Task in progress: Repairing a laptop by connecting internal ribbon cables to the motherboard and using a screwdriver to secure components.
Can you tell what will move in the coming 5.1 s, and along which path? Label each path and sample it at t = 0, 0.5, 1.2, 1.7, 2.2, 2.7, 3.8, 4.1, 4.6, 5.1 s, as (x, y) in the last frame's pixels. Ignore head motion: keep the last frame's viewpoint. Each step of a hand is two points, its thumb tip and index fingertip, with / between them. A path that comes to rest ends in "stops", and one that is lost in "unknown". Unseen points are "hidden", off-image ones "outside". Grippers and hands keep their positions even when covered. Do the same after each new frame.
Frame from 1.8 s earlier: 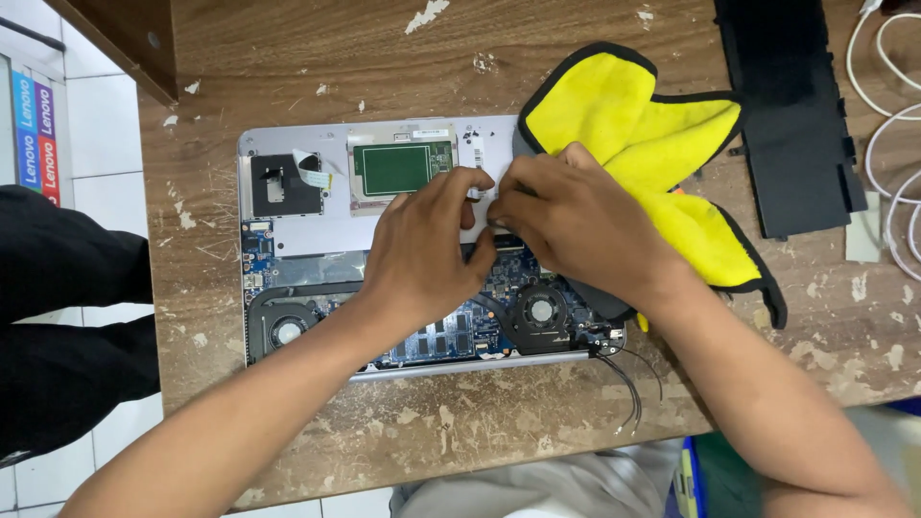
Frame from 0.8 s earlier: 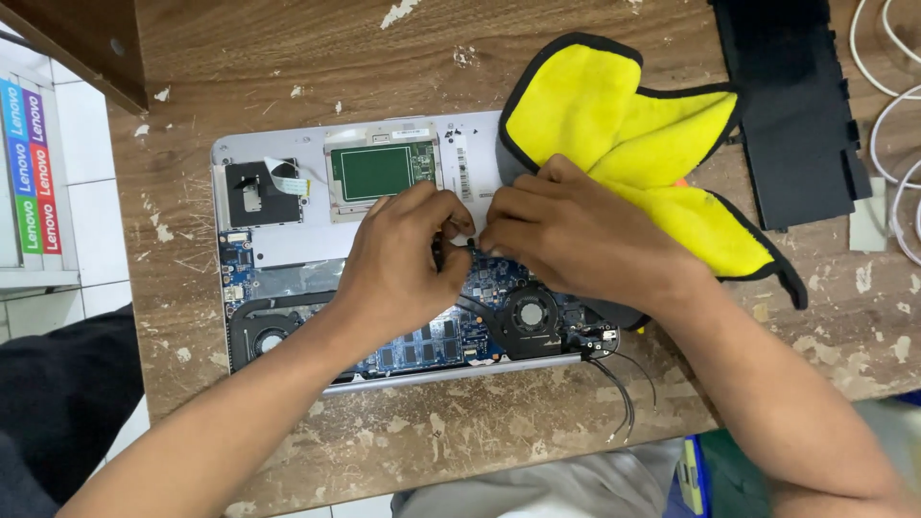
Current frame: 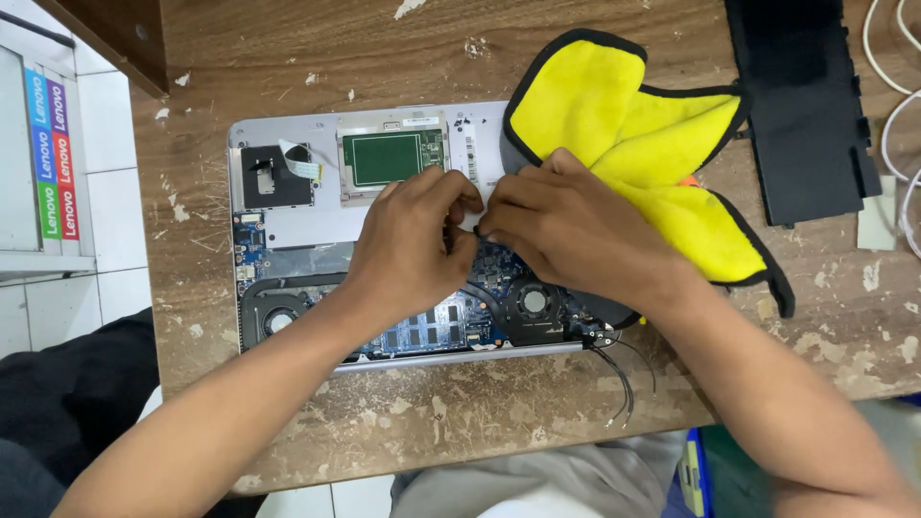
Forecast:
yellow and gray microfiber cloth: (638, 158) (635, 157) (630, 160) (637, 159) (638, 157) (673, 137) (647, 116) (641, 113) (636, 131) (634, 115)
left hand: (459, 235)/(473, 216) (457, 238)/(474, 217) (455, 239)/(473, 206) (459, 240)/(474, 216) (458, 239)/(478, 216) (456, 242)/(480, 215) outside (498, 252)/(499, 218) (501, 248)/(469, 235) (498, 248)/(476, 236)
right hand: (500, 233)/(486, 232) (504, 233)/(498, 233) (486, 236)/(492, 231) (497, 237)/(500, 230) (497, 231)/(498, 224) (801, 66)/(804, 65) (578, 206)/(572, 171) (566, 216)/(569, 204) (524, 237)/(522, 222) (574, 204)/(582, 188)

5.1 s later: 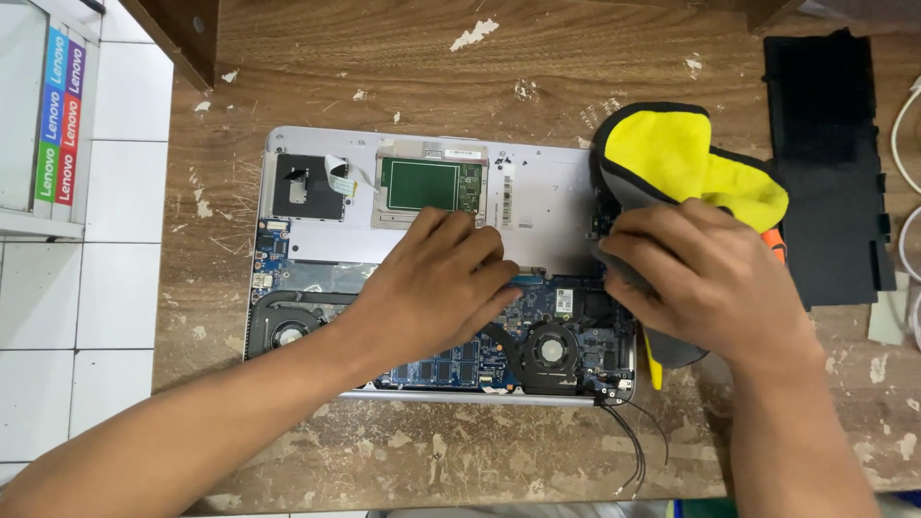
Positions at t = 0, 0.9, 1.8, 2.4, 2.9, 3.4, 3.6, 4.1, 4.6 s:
yellow and gray microfiber cloth: (676, 187) (685, 235) (690, 243) (691, 264) stops
blue-tipped ribbon cable: (528, 276) (516, 281) (510, 276) (521, 300) stops
left hand: (519, 292)/(499, 276) (513, 297)/(501, 285) (478, 298)/(480, 292) (491, 324)/(493, 315) (500, 322)/(493, 312) (503, 324)/(493, 312) (503, 326)/(493, 316) (503, 323)/(493, 316) (496, 327)/(492, 317)
right hand: (603, 262)/(613, 248) (535, 279)/(528, 278) (533, 272)/(523, 267) (549, 305)/(538, 293) (537, 310)/(533, 308) (538, 313)/(532, 308) (539, 313)/(532, 308) (539, 312)/(531, 306) (528, 313)/(515, 307)

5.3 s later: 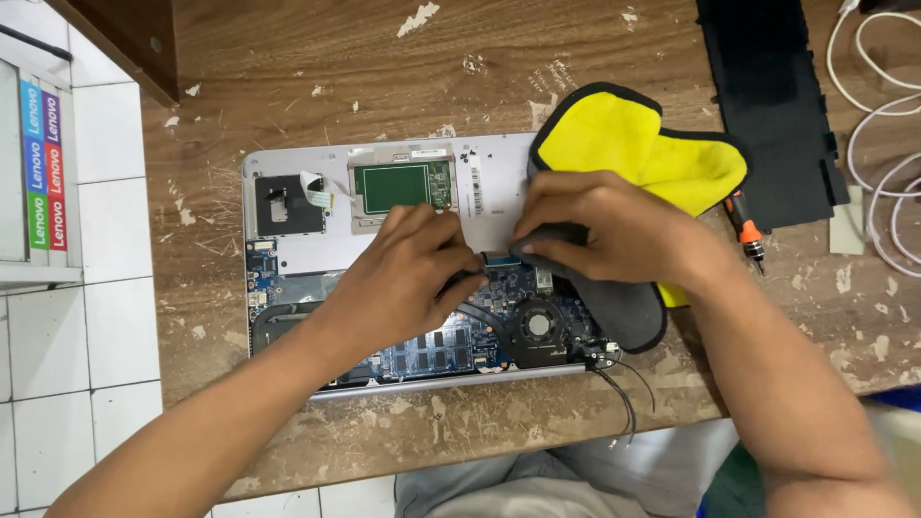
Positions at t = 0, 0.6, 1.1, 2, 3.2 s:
left hand: (479, 284)/(469, 276) (479, 283)/(475, 269) (489, 273)/(473, 258) stops
right hand: (527, 247)/(512, 242) (531, 237)/(522, 224) (518, 250)/(516, 246) (504, 248)/(509, 252) (507, 248)/(506, 251)

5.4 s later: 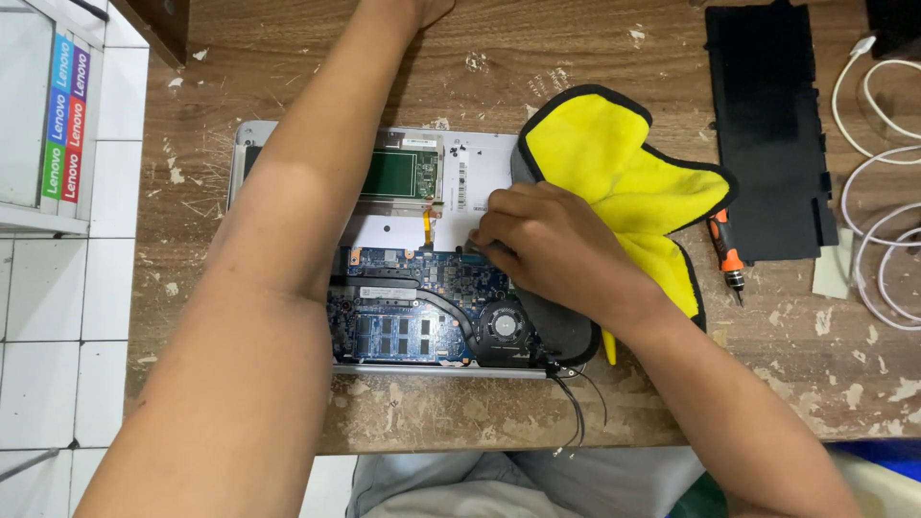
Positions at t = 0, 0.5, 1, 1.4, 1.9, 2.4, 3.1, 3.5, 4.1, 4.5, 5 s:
yellow and gray microfiber cloth: (622, 199) (619, 203) (608, 200) (602, 202) (621, 174) (615, 185) (604, 197) stops
right hand: (491, 246)/(483, 242) (476, 250)/(478, 244) (474, 249)/(475, 247) (467, 243)/(470, 249) (517, 225)/(521, 230) (496, 244)/(496, 245) (473, 237)/(469, 236) (479, 227)/(486, 226) (484, 243)/(476, 239) (476, 235)/(464, 230) (497, 243)/(487, 243)

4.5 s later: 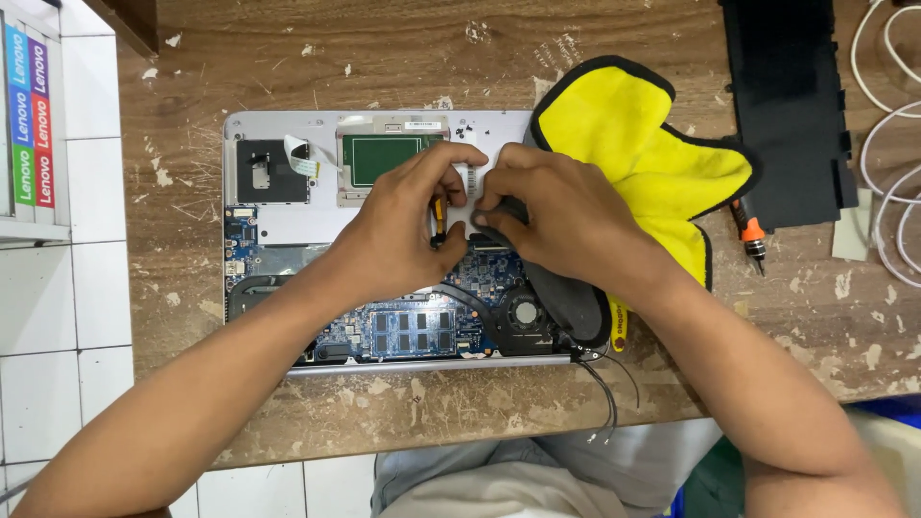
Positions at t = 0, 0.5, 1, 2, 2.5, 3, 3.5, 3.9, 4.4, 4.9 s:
yellow and gray microfiber cloth: (636, 170) (638, 167) (656, 157) (640, 162) (635, 161) (638, 161) (624, 155) (628, 154) (647, 154) (669, 134)
left hand: (454, 232)/(483, 162) (461, 231)/(485, 172) (469, 236)/(489, 207) (454, 234)/(450, 239) (449, 231)/(446, 239) (451, 234)/(446, 239) (458, 228)/(452, 238) (453, 219)/(453, 233) (452, 218)/(455, 232) (450, 230)/(484, 207)
right hand: (497, 219)/(485, 214) (520, 225)/(510, 226) (547, 221)/(541, 208) (483, 235)/(474, 233) (490, 246)/(479, 244) (517, 254)/(510, 256) (487, 229)/(481, 220) (499, 229)/(498, 227) (505, 229)/(504, 227) (546, 199)/(541, 192)

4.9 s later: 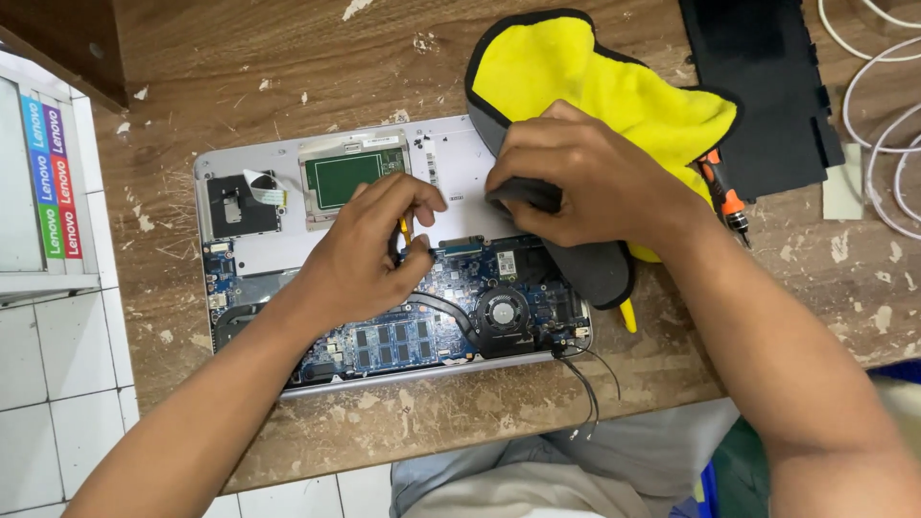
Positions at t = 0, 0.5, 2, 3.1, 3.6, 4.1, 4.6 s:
yellow and gray microfiber cloth: (604, 122) (668, 124) (631, 100) (628, 117) stops
small yellow-handled brush: (627, 314) (627, 314) (586, 148) (476, 214) (463, 222) (437, 222) (439, 216)
blue-tipped ribbon cable: (460, 245) (464, 244) (459, 232) (462, 230) (438, 211) (438, 206) (438, 202)
left hand: (414, 241)/(442, 215) (458, 260)/(454, 233) (444, 235)/(442, 237) (447, 235)/(451, 232) (425, 214)/(421, 219) stops
right hand: (503, 200)/(494, 194) (707, 75)/(686, 77) (593, 170)/(608, 166) (517, 220)/(491, 199) (523, 224)/(473, 206) (500, 211)/(472, 198) (500, 202)/(479, 194)

